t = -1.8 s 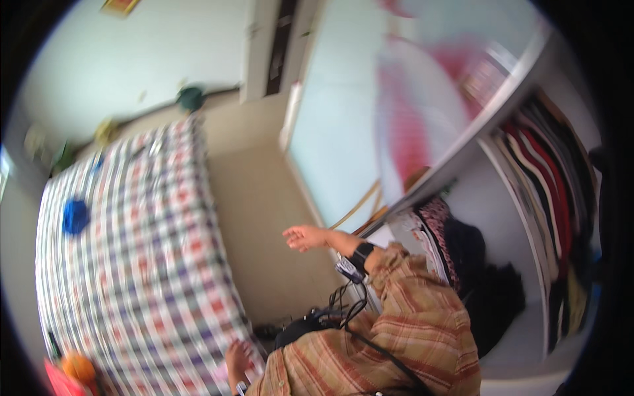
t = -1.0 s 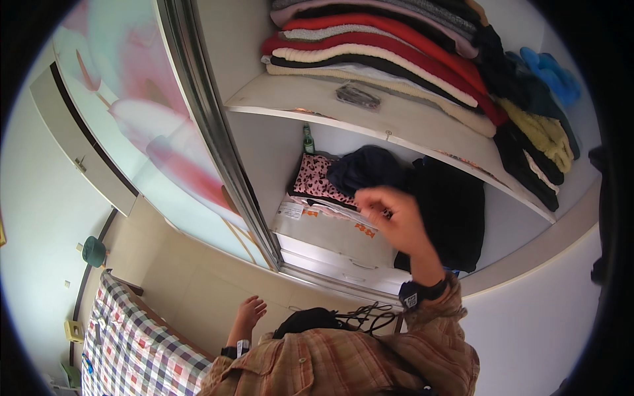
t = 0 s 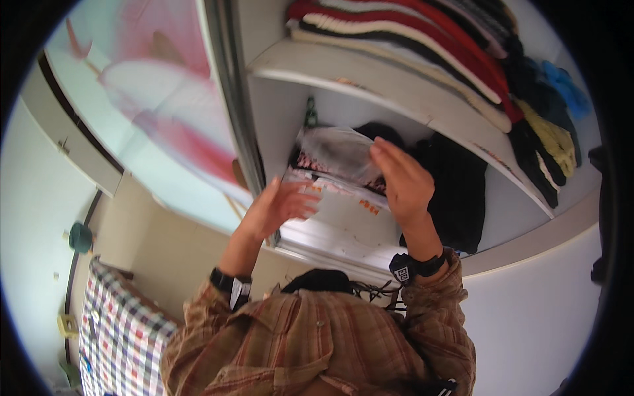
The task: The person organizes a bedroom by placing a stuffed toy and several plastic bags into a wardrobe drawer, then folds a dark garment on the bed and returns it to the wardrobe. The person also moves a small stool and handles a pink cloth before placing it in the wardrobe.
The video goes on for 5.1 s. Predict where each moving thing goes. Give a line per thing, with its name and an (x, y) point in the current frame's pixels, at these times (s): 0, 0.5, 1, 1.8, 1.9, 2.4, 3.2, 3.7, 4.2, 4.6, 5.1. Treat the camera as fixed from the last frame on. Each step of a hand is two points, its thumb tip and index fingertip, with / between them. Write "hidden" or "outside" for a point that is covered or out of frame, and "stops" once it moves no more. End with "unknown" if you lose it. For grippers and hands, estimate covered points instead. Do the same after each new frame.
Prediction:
small clear plastic bag with dark contents: (339, 153) (325, 205) (330, 226) (340, 278) (339, 272) (327, 264) (327, 280) (328, 284) (343, 251) (341, 258) (338, 280)
white lower wardrobe drawer: (337, 255) (337, 255) (337, 255) (337, 255) (337, 255) (348, 253) (343, 266) (341, 270) (349, 252) stops
white upper wardrobe drawer: (345, 245) (345, 245) (345, 245) (345, 245) (345, 245) (345, 245) (345, 245) (345, 245) (372, 236) (367, 243) (360, 262)
left hand: (285, 188)/(303, 185) (314, 210)/(316, 193) (322, 226)/(323, 214) (315, 231)/(316, 204) (315, 232)/(320, 202) unknown
right hand: (383, 158)/(378, 148) (360, 225)/(348, 209) (357, 240)/(353, 223) (343, 279)/(348, 276) (342, 275)/(347, 271) (333, 266)/(336, 261) (335, 278)/(335, 277) (336, 284)/(336, 282) (349, 255)/(351, 256) (347, 261)/(349, 258) (339, 285)/(345, 280)

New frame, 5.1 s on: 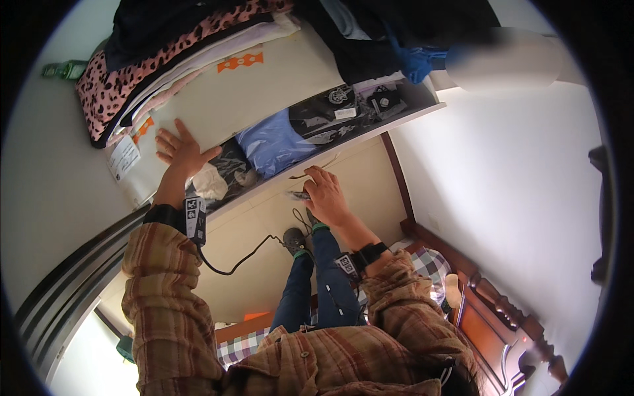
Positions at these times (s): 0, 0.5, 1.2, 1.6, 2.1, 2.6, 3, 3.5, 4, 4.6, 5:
small clear plastic bag with dark contents: (299, 195) (401, 106) (393, 110) (393, 110) hidden hidden hidden hidden hidden hidden hidden
white upper wardrobe drawer: (307, 153) (314, 165) (314, 165) (302, 169) (253, 155) (256, 141) (187, 227) stops
navy drawstring pants: (163, 27) (163, 27) (163, 27) (163, 27) (163, 27) (163, 27) (163, 27) (163, 27) (155, 16) outside outside
left hand: (217, 150)/(174, 121) (216, 153)/(173, 123) (217, 159)/(173, 127) (226, 150)/(180, 129) (228, 146)/(187, 130) (227, 143)/(187, 129) (233, 150)/(188, 131) (223, 292)/(216, 286) (228, 298)/(227, 290) (285, 312)/(282, 307) (278, 323)/(274, 317)
right hand: (307, 199)/(308, 188) (402, 111)/(404, 110) (346, 160)/(373, 151) (317, 171)/(337, 152) (308, 143)/(328, 117) (298, 126)/(304, 99) (341, 198)/(341, 184) (356, 175)/(354, 172) (216, 0)/outside (209, 16)/outside outside

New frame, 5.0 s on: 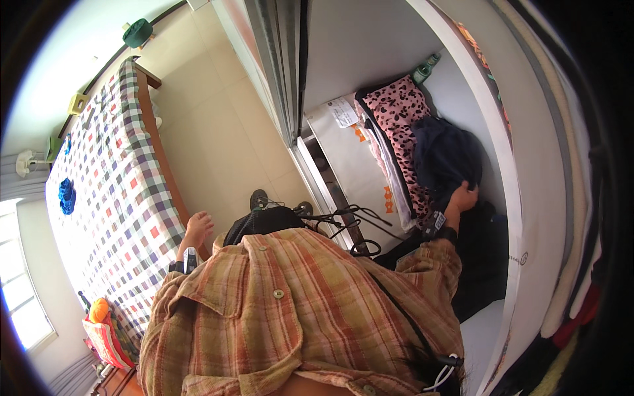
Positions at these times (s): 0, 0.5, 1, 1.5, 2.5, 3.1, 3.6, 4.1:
navy drawstring pants: (446, 158) (416, 177) (262, 168) (158, 218) (159, 168) (135, 183) (145, 196) (158, 188)
left hand: (208, 216)/(207, 211) (224, 177)/(227, 167) (187, 216)/(188, 167) (129, 236)/(141, 219) (79, 184)/(83, 170) (73, 175)/(71, 159) (76, 180)/(77, 168) (90, 196)/(90, 192)
right hand: (465, 180)/(473, 183) (466, 208)/(470, 195) (282, 154)/(286, 122) (137, 227)/(130, 216) (201, 101)/(192, 99) (169, 166)/(171, 173) (190, 204)/(181, 194) (187, 135)/(185, 127)

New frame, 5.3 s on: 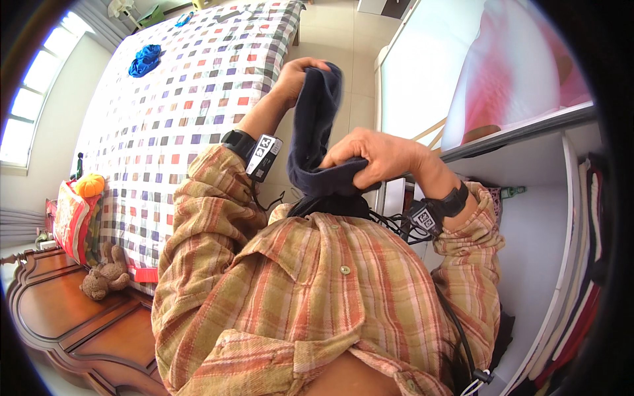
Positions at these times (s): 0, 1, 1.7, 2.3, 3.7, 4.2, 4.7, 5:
navy drawstring pants: (317, 139) (374, 101) (381, 111) (365, 88) (396, 122) (301, 176) (293, 146) (254, 88)
left hand: (324, 75)/(327, 71) (311, 127)/(322, 145) (320, 93)/(316, 94) (314, 99)/(314, 87) (301, 139)/(327, 152) (289, 160)/(307, 167) (230, 132)/(252, 132) (170, 73)/(176, 74)
right hand: (361, 178)/(340, 172) (411, 80)/(412, 80) (469, 102)/(469, 90) (433, 69)/(438, 66) (483, 11)/(478, 6) (353, 156)/(344, 162) (335, 108)/(337, 102) (303, 17)/outside

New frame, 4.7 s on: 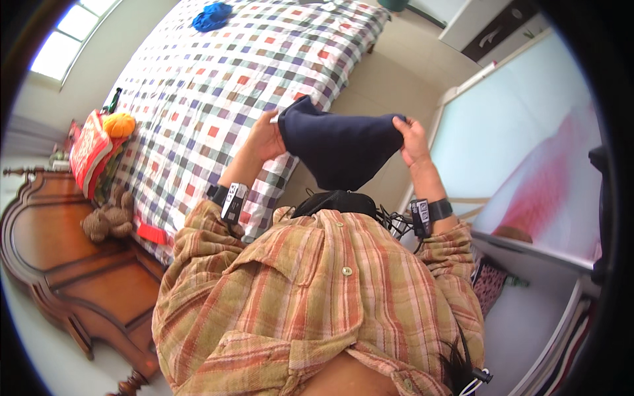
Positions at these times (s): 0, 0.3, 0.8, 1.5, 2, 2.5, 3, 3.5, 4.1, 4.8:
navy drawstring pants: (342, 144) (327, 70) (188, 21) (200, 116) (299, 163) (288, 149) (289, 148) (283, 151) (265, 165) (271, 167)
left hand: (281, 109)/(304, 116) (241, 26)/(247, 31) (106, 38)/(97, 17) (197, 44)/(179, 24) (291, 197)/(275, 193) (279, 171)/(259, 161) (282, 158)/(256, 152) (290, 170)/(279, 161) (260, 186)/(253, 184) (262, 188)/(254, 195)
right hand: (393, 118)/(396, 114) (391, 12)/outside outside (267, 90)/(273, 86) (332, 158)/(328, 145) (304, 139)/(299, 123) (318, 124)/(320, 106) (301, 151)/(296, 133) (269, 178)/(258, 167) (305, 191)/(301, 171)

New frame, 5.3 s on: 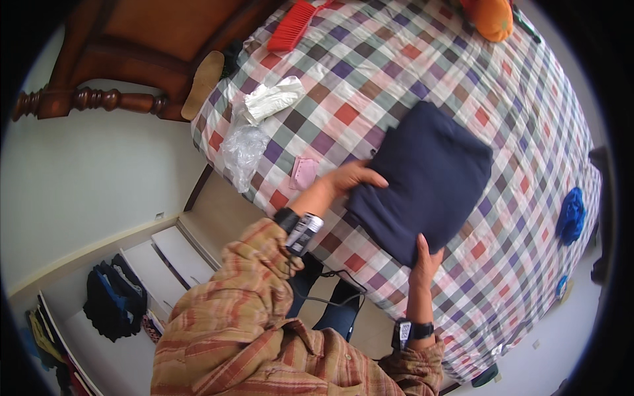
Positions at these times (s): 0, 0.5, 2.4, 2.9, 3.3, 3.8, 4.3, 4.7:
navy drawstring pants: (421, 181) (371, 104) hidden hidden hidden hidden hidden hidden
left hand: (384, 182)/(396, 173) (281, 214)/(276, 198) (226, 351)/(228, 346) (226, 353)/(227, 350) (227, 350)/(227, 347) (224, 356)/(219, 359) (236, 368)/(235, 368) (249, 369)/(253, 369)
right hand: (421, 235)/(432, 225) (379, 170)/(396, 161) unknown

